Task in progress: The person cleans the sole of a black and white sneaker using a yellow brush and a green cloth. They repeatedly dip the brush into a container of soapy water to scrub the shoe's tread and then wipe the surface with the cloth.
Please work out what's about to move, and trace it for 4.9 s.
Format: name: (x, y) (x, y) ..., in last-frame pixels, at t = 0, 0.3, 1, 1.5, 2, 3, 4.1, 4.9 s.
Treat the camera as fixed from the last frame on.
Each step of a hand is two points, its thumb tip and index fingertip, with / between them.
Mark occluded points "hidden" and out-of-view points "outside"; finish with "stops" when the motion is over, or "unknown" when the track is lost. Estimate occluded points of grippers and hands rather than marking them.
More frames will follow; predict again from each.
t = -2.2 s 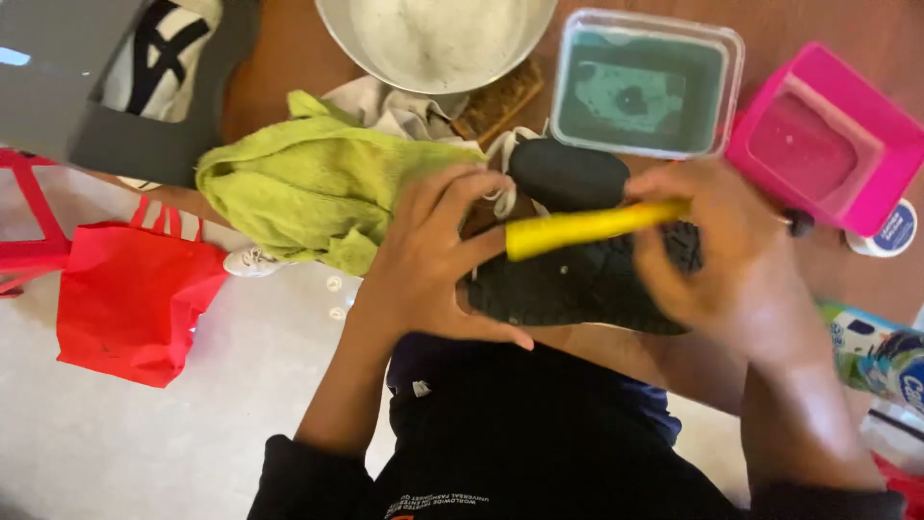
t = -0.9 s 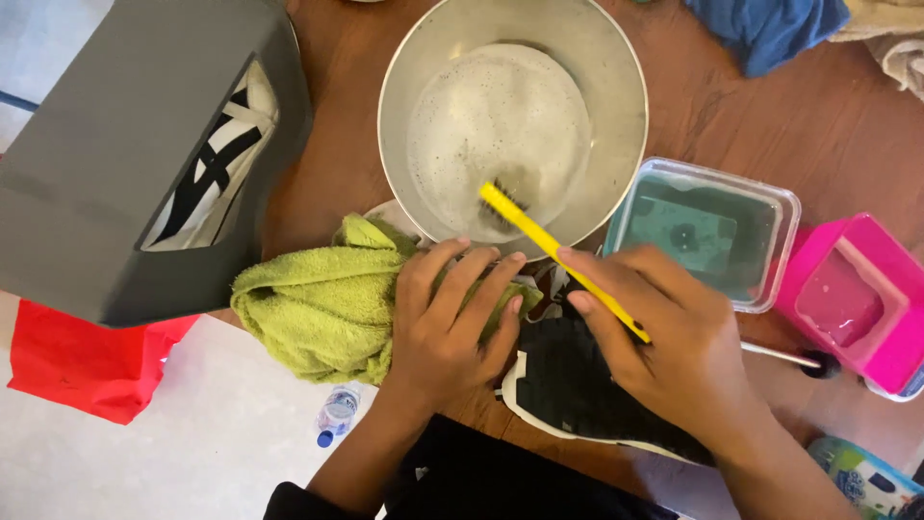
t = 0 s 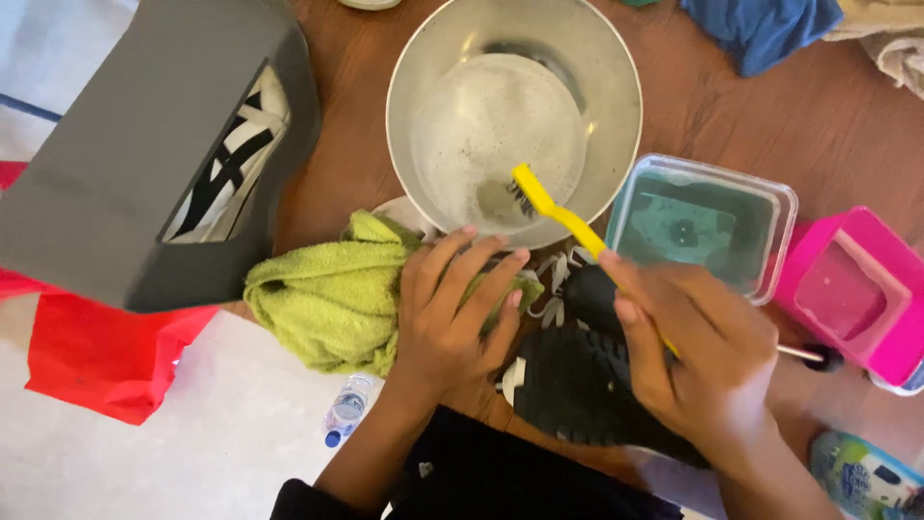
yellow brush: (592, 246) (640, 241) (757, 465) (771, 458) (739, 455) (636, 491) (718, 480) (731, 501)
black and white sneaker: (606, 393) (606, 393) (624, 429) (619, 416) (624, 420) (617, 415) (620, 420) (588, 402)
left hand: (508, 287)/(522, 257) (530, 332)/(543, 291) (648, 516)/(648, 443) (671, 505)/(659, 419) (622, 494)/(627, 425) (592, 490)/(603, 411) (587, 488)/(610, 449) (629, 482)/(711, 405)
right hand: (630, 295)/(609, 263) (681, 286)/(678, 235) (807, 498)/(771, 458) (775, 433)/(813, 471) (780, 432)/(787, 467) (664, 445)/(678, 482) (769, 453)/outside (767, 483)/(754, 516)

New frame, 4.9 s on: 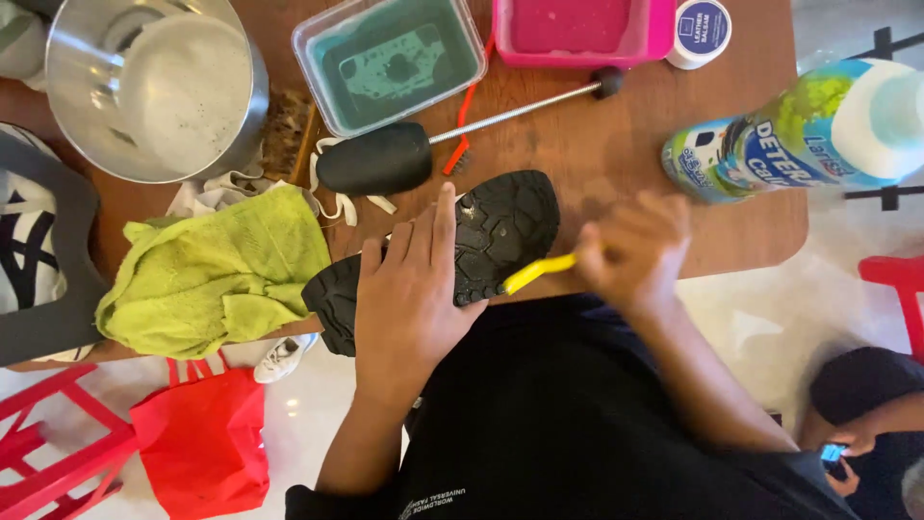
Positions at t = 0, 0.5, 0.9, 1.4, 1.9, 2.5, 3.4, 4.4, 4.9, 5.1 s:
yellow brush: (577, 259) (590, 255) (566, 285) (594, 211) (541, 238) (527, 236) (606, 228) (620, 256) (584, 223) (567, 207)
black and white sneaker: (440, 260) (439, 268) (428, 272) (424, 282) (427, 278) (437, 272) (443, 292) (475, 273) (459, 270) (461, 248)
left hand: (486, 299)/(446, 187) (469, 313)/(443, 218) (470, 309)/(403, 242) (452, 299)/(421, 243) (454, 294)/(444, 226) (469, 292)/(439, 226) (494, 305)/(498, 224) (554, 305)/(578, 207) (437, 329)/(383, 236) (439, 306)/(363, 215)
right hand: (593, 222)/(606, 259) (611, 217)/(624, 255) (576, 236)/(609, 272) (623, 154)/(650, 205) (554, 187)/(574, 225) (513, 195)/(548, 234) (625, 180)/(654, 227) (594, 285)/(618, 254) (576, 264)/(590, 237) (563, 238)/(573, 225)

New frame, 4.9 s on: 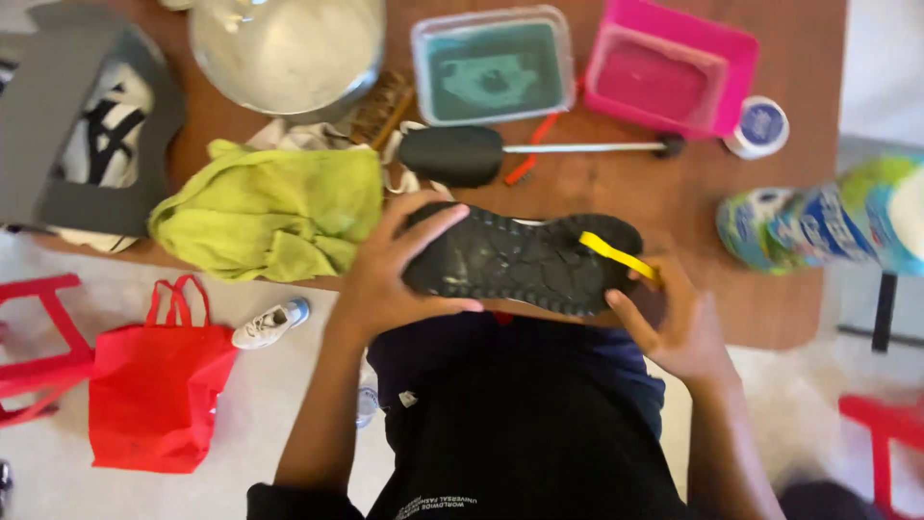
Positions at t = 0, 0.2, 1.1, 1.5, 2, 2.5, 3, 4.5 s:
yellow brush: (628, 260) (622, 238) (471, 263) (476, 271) (574, 389) (568, 324) (560, 361) (713, 274)
black and white sneaker: (520, 260) (519, 246) (488, 228) (496, 226) (552, 200) (511, 242) (517, 234) (530, 244)
green cloth: (271, 209) (271, 209) (266, 201) (252, 235) (467, 240) (479, 264) (434, 277) (636, 233)
left hand: (480, 311)/(464, 209) (487, 290)/(447, 188) (334, 212)/(289, 197) (294, 249)/(302, 268) (541, 322)/(534, 308) (494, 298)/(435, 218) (460, 315)/(453, 221) (518, 274)/(516, 227)
right hand: (611, 295)/(629, 275) (610, 265)/(623, 256) (456, 270)/(466, 245) (467, 266)/(459, 246) (512, 345)/(548, 326) (546, 272)/(576, 247) (507, 317)/(526, 308) (596, 284)/(667, 209)

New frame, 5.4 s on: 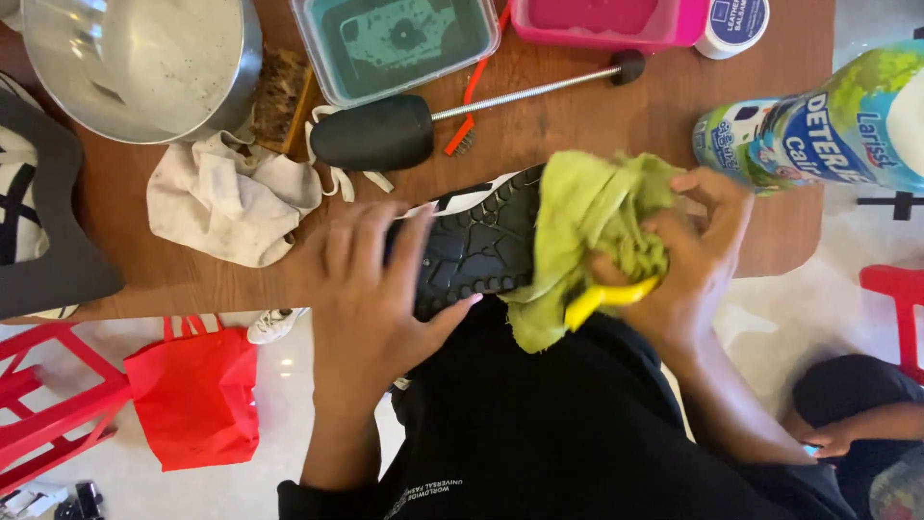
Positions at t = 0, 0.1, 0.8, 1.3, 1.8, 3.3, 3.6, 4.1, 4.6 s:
yellow brush: (624, 295) (597, 329) (650, 263) (639, 268) (596, 257) (554, 287) (632, 231) (444, 398) (295, 350)
black and white sneaker: (476, 243) (478, 241) (486, 239) (479, 243) (473, 248) (437, 264) (463, 244) (395, 257) (322, 274)
green cloth: (595, 238) (560, 248) (622, 231) (603, 244) (571, 245) (490, 287) (589, 243) (380, 318) (149, 242)
left hand: (484, 287)/(427, 209) (493, 282)/(464, 203) (511, 291)/(475, 199) (514, 290)/(474, 200) (508, 323)/(475, 199) (441, 301)/(392, 228) (446, 292)/(408, 224) (367, 243)/(415, 242) (264, 258)/(166, 265)
right hand: (601, 253)/(639, 242) (561, 286)/(605, 260) (633, 216)/(666, 174) (630, 233)/(631, 174) (554, 223)/(600, 203) (488, 259)/(490, 209) (610, 188)/(624, 158) (377, 367)/(356, 246) (249, 303)/(239, 285)

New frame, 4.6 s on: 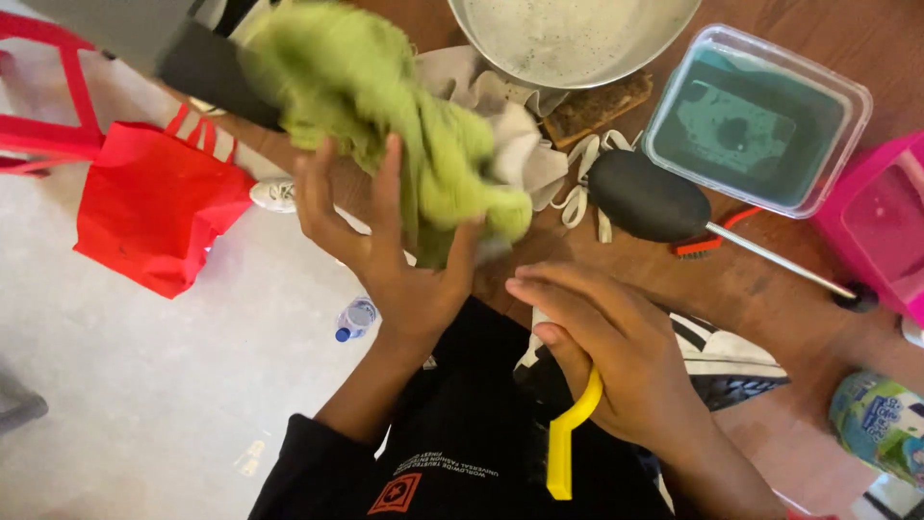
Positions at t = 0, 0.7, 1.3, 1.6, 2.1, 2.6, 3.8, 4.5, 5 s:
yellow brush: (580, 409) (823, 286) (782, 304) (837, 315) (865, 187) (807, 220) (825, 233) (859, 189) (842, 362)
black and white sneaker: (657, 361) (684, 351) (666, 344) (689, 344) (690, 318) (690, 318) (690, 318) (682, 327) (670, 354)
left hand: (468, 219)/(392, 167) (642, 365)/(644, 337) (655, 387)/(682, 286) (672, 388)/(715, 288) (692, 395)/(702, 255) (689, 351)/(702, 225) (713, 342)/(713, 226) (685, 380)/(727, 255) (646, 421)/(675, 330)
right hand: (551, 325)/(522, 282) (774, 328)/(790, 296) (785, 317)/(790, 293) (879, 336)/(856, 314) (886, 225)/(887, 194) (812, 230)/(815, 201) (823, 238)/(811, 227) (862, 245)/(873, 196) (894, 425)/(850, 400)

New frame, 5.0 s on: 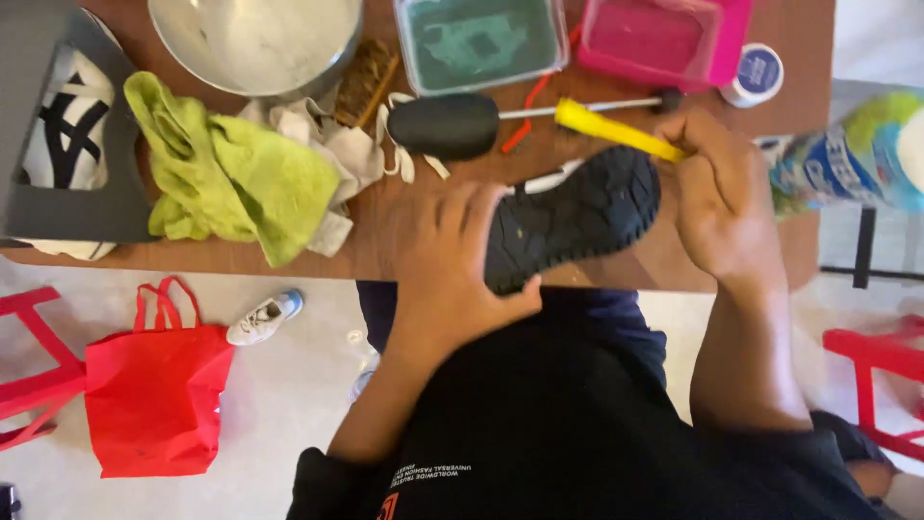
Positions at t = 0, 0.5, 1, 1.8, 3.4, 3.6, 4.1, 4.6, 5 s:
yellow brush: (630, 136) (602, 230) (611, 230) (586, 242) (543, 210) (541, 222) (555, 175) (518, 189) (505, 206)
black and white sneaker: (549, 224) (558, 217) (561, 209) (544, 228) (548, 235) (545, 235) (548, 235) (536, 240) (529, 243)
left hand: (537, 276)/(501, 190) (553, 276)/(499, 197) (563, 270)/(504, 183) (549, 276)/(503, 194) (536, 268)/(488, 189) (534, 269)/(475, 193) (527, 266)/(466, 193) (515, 281)/(448, 208) (508, 266)/(448, 200)
right hand: (690, 154)/(657, 159) (612, 196)/(649, 237) (646, 194)/(658, 212) (613, 191)/(634, 218) (538, 166)/(575, 179) (533, 175)/(577, 187) (556, 123)/(601, 149) (503, 153)/(554, 168) (487, 163)/(535, 178)

